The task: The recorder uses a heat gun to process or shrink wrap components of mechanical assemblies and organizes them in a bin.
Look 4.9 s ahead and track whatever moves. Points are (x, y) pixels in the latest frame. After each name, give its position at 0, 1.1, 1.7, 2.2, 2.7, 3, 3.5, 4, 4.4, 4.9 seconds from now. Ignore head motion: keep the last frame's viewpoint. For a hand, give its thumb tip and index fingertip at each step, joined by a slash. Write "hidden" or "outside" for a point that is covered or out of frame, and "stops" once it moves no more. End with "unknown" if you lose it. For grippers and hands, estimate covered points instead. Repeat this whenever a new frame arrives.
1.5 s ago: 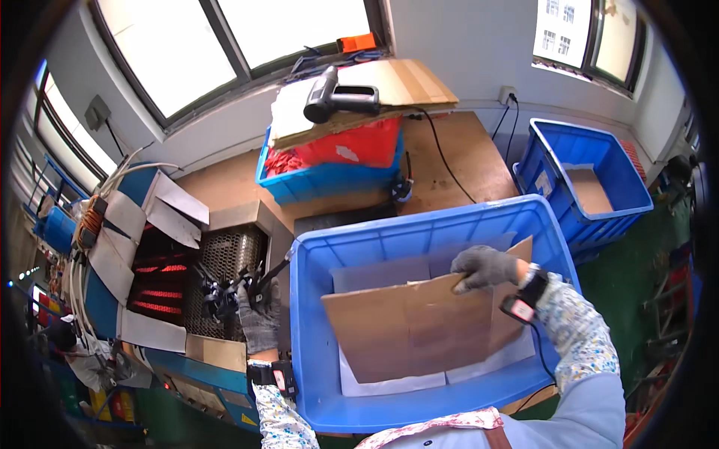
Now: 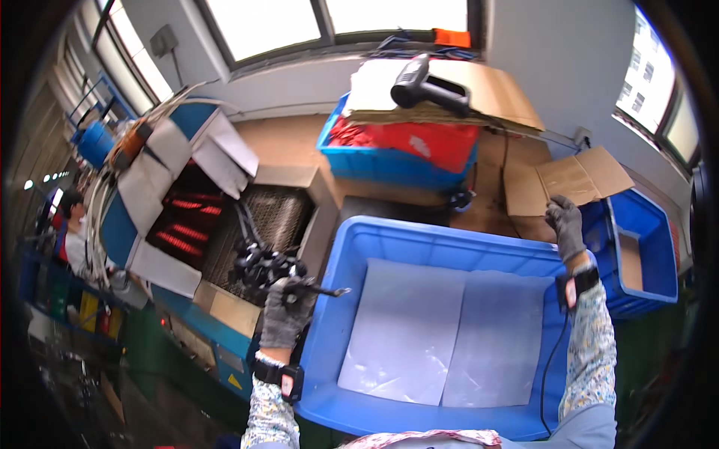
black cable assembly: (267, 267) (282, 272) (369, 395) (488, 390) (486, 386) (487, 387) (497, 393) (513, 411) (513, 411) (489, 404)
large blue bin with white liner: (438, 328) (438, 328) (438, 328) (438, 328) (438, 328) (438, 328) (457, 337) (458, 333) (457, 340) (455, 345)
left hand: (283, 281)/(293, 279) (290, 320)/(307, 304) (269, 301)/(297, 286) (407, 370)/(411, 361) (377, 421)/(381, 401) (381, 421)/(389, 408) (381, 430)/(385, 415) (363, 427)/(381, 422) (359, 429)/(374, 424) (365, 433)/(374, 425)
right hand: (545, 209)/(545, 204) (311, 235)/(313, 258) (537, 322)/(531, 371) (548, 325)/(556, 342) (527, 358)/(527, 363) (524, 366)/(523, 361) (544, 355)/(540, 356) (568, 382)/(567, 377) (564, 386)/(580, 361) (491, 397)/(498, 379)

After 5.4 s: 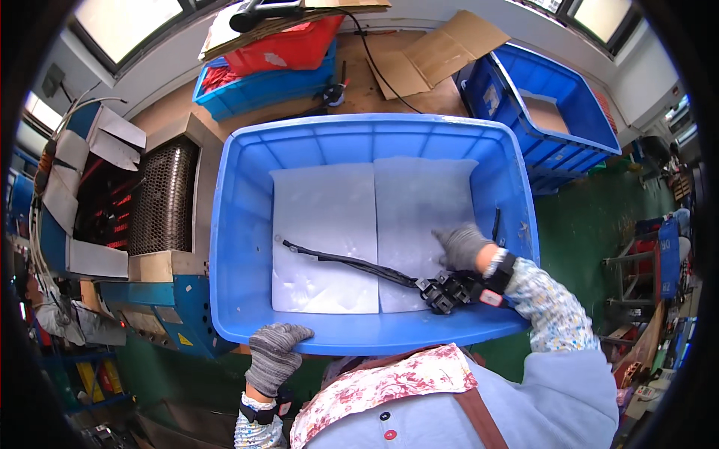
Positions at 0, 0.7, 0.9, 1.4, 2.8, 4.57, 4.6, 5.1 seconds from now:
black heat gun: (261, 12) (261, 12) (261, 12) (261, 12) (265, 11) (180, 157) stops
large blue bin with white liner: (374, 236) (366, 224) (361, 217) (346, 212) (329, 225) stops
left hand: (296, 346)/(309, 335) (301, 345)/(312, 330) (297, 336)/(305, 319) (307, 336)/(320, 320) (179, 315)/(193, 327) (182, 313)/(196, 317) stops
right hand: (442, 260)/(447, 239) (506, 187)/(517, 172) (499, 176)/(511, 159) (473, 266)/(475, 229) (285, 22)/(289, 7) (206, 186)/(209, 177) (207, 184)/(209, 176) (209, 180)/(212, 173)

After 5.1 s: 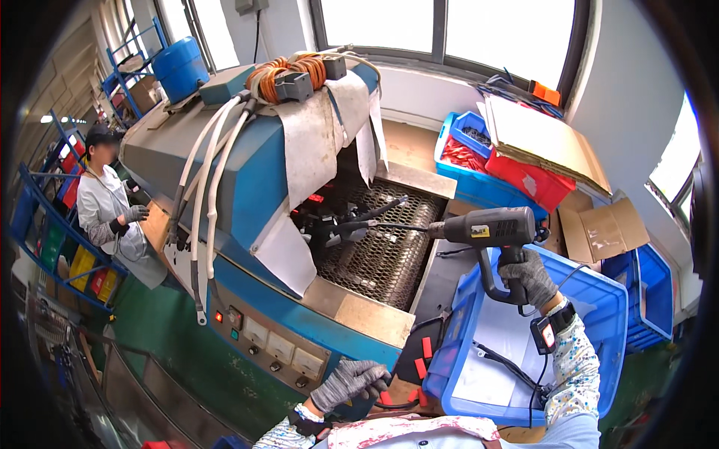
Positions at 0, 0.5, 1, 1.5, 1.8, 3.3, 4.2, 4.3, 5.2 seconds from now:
black cable assembly: (334, 229) (334, 229) (334, 229) (334, 229) (334, 229) (334, 229) (334, 229) (334, 229) (388, 240)
black heat gun: (492, 233) (488, 233) (487, 233) (488, 236) (489, 239) (487, 251) (490, 268) (489, 269) (495, 290)
left hand: (379, 370)/(386, 375) (380, 370)/(387, 377) (379, 370)/(386, 375) (379, 371)/(386, 376) (379, 370)/(386, 376) (380, 371)/(388, 377) (379, 371)/(387, 377) (380, 371)/(388, 377) (388, 291)/(390, 257)
right hand: (504, 273)/(503, 267) (503, 274)/(501, 270) (502, 274)/(501, 270) (503, 282)/(504, 269) (498, 282)/(503, 261) (501, 294)/(508, 266) (509, 308)/(512, 284) (508, 310)/(511, 288) (518, 337)/(518, 314)

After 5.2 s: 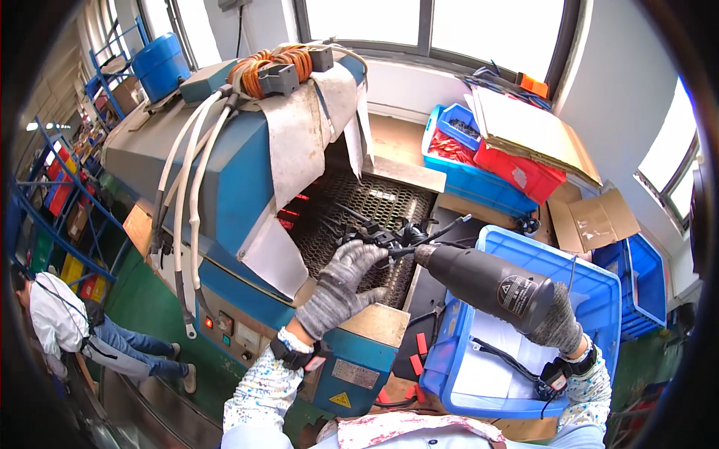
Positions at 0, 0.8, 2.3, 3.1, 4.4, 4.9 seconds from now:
black cable assembly: (382, 239) (412, 246) (425, 257) (434, 260) (577, 349) (554, 351)
black heat gun: (492, 285) (564, 178) (539, 128) stops
left hand: (382, 290)/(383, 255) (382, 277)/(378, 224) (392, 263)/(385, 236) (420, 271)/(421, 244) (510, 346)/(510, 346) (508, 341)/(512, 322)
right hand: (515, 330)/(514, 307) (574, 212)/(576, 191) (453, 220)/(440, 227) (439, 246)/(428, 250) (586, 303)/(587, 313) (566, 316)/(567, 318)

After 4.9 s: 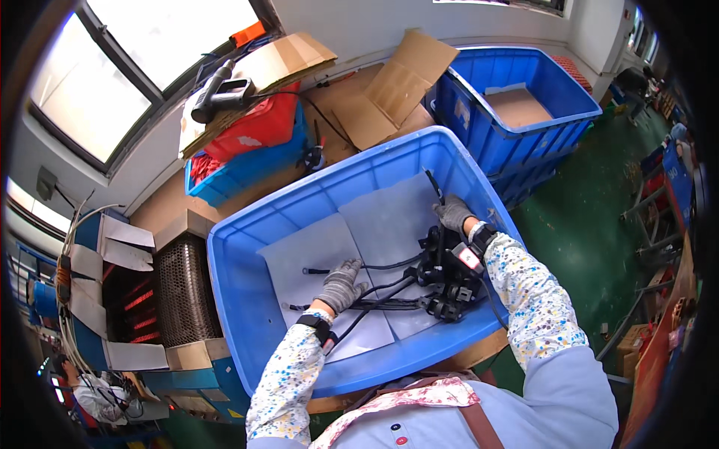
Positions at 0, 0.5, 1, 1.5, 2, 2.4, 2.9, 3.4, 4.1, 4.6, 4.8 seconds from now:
large blue bin with white liner: (362, 267) (362, 267) (362, 267) (362, 267) (354, 264) (362, 258) (374, 251) (370, 248) (388, 231) (402, 222) (401, 230)
left hand: (365, 286)/(359, 262) (372, 285)/(370, 261) (375, 305)/(377, 296) (275, 309)/(268, 285) (267, 371)/(239, 343) (274, 379)/(261, 354) (282, 380)/(268, 357) (276, 375)/(255, 351) (296, 341)/(295, 325) (293, 305)/(288, 298) (297, 296)/(293, 287)
right hand: (431, 208)/(441, 205) (440, 203)/(446, 186) (444, 215)/(448, 200) (415, 204)/(413, 184) (498, 207)/(510, 187) (525, 225)/(538, 206) (532, 216)/(543, 193) (527, 213)/(544, 188) (536, 200)/(546, 181) (532, 212)/(545, 192) (533, 218)/(546, 198)

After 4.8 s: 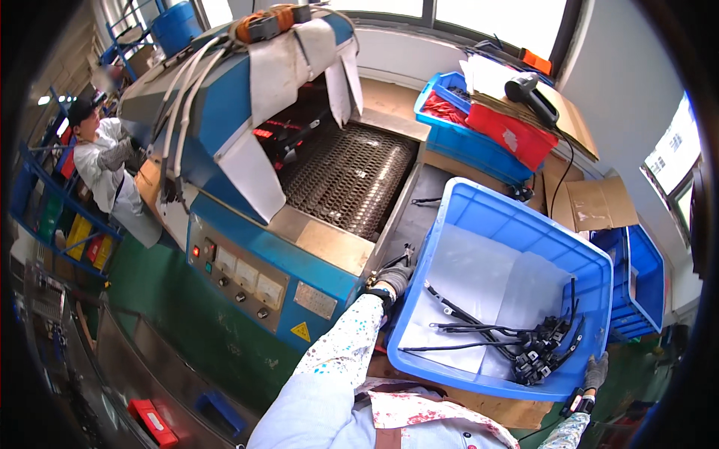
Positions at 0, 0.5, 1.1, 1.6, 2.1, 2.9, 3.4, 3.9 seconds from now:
left hand: (416, 274)/(416, 263) (401, 253)/(400, 252) (370, 323)/(375, 317) (380, 300)/(385, 288) (380, 311)/(376, 300) (380, 316)/(385, 303) (419, 329)/(433, 318) (416, 331)/(429, 324)

